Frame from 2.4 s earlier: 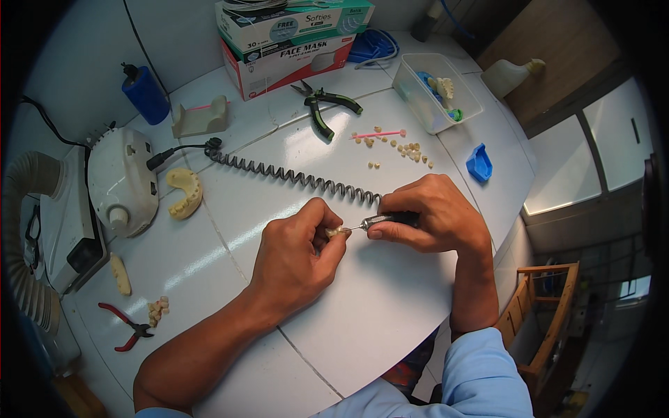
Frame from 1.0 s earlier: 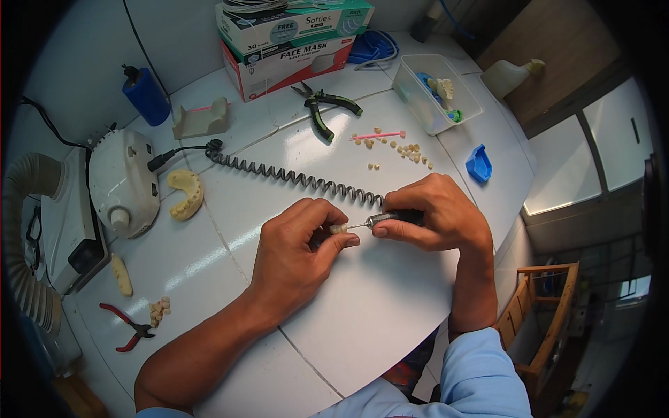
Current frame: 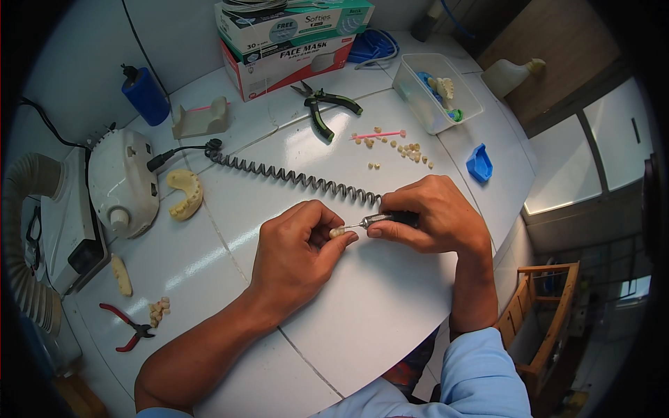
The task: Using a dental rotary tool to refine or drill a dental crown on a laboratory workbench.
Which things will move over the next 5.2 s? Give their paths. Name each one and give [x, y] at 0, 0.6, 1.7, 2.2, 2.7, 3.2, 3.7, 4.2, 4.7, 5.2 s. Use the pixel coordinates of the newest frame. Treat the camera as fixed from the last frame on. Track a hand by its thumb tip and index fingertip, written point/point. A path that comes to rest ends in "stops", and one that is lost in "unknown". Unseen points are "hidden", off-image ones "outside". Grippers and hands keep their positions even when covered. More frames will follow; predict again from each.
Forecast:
dental rotary handpiece with coiled cord: [392, 217] [392, 217] [392, 218] [392, 217] [392, 218] [394, 215] [399, 210] [383, 228] [388, 213] [386, 215]
small ivory dental crown piece: [337, 232] [336, 232] [334, 232] [336, 232] [335, 232] [336, 230] [339, 227] [341, 230] [349, 217] [345, 223]
left hand: [351, 236]/[333, 230] [352, 234]/[333, 230] [351, 235]/[332, 232] [351, 235]/[333, 230] [351, 236]/[333, 231] [352, 235]/[333, 233] [349, 234]/[346, 224] [343, 238]/[346, 226] [346, 228]/[354, 203] [348, 229]/[345, 219]
right hand: [369, 233]/[402, 223] [369, 233]/[402, 224] [369, 233]/[402, 224] [369, 234]/[402, 224] [369, 234]/[402, 225] [371, 231]/[403, 222] [372, 229]/[399, 217] [362, 233]/[360, 219] [368, 219]/[363, 201] [367, 221]/[364, 204]

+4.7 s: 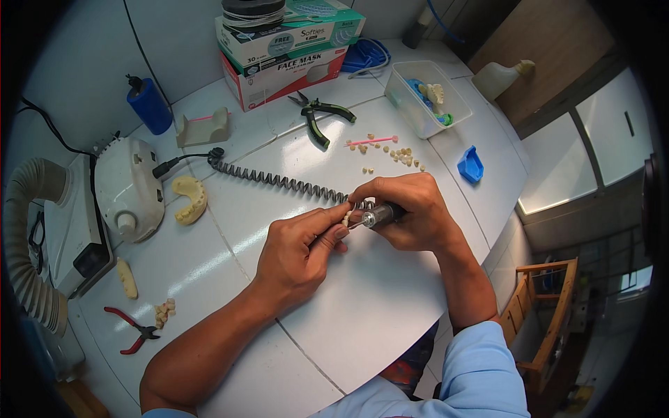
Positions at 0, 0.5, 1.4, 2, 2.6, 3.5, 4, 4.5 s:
left hand: [343, 229]/[350, 206] [345, 231]/[342, 222] [347, 233]/[341, 226] [338, 229]/[330, 232] stops
right hand: [364, 221]/[359, 204] [363, 223]/[360, 207] [359, 228]/[359, 214] [366, 216]/[392, 213] stops

